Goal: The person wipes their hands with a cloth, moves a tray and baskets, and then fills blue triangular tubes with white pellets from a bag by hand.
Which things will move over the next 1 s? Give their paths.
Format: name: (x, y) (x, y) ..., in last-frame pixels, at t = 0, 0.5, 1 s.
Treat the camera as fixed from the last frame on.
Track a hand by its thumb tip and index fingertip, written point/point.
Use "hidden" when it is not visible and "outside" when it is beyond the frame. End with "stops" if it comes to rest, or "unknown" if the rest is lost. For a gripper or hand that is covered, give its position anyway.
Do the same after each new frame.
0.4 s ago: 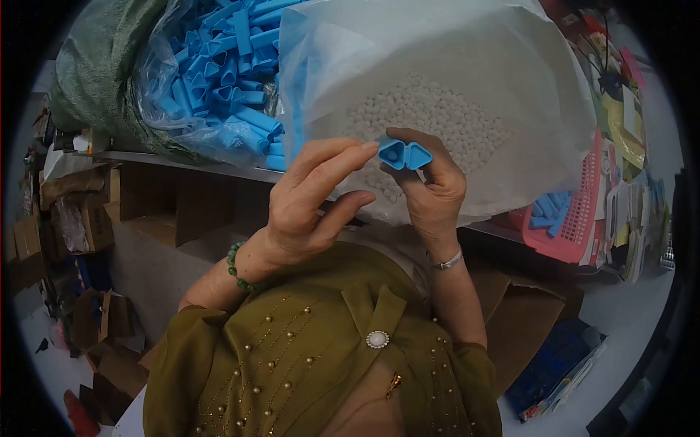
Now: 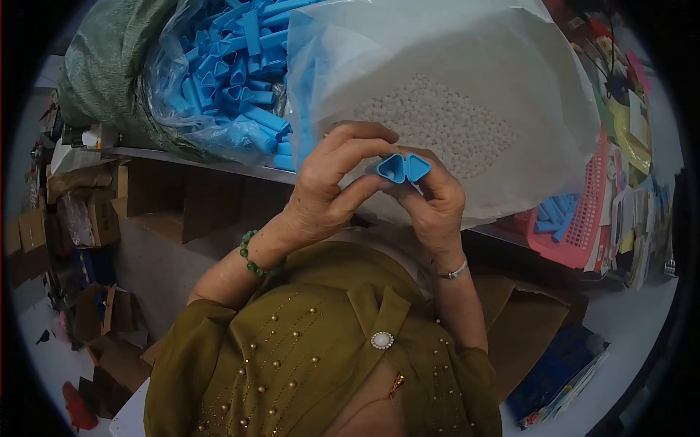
blue triangular tube with flip lid: (401, 168) (400, 172) (409, 110)
left hand: (382, 183)/(393, 144) (378, 182)/(390, 151) (366, 187)/(380, 143)
right hand: (396, 181)/(394, 154) (428, 166)/(387, 151) (400, 114)/(415, 118)

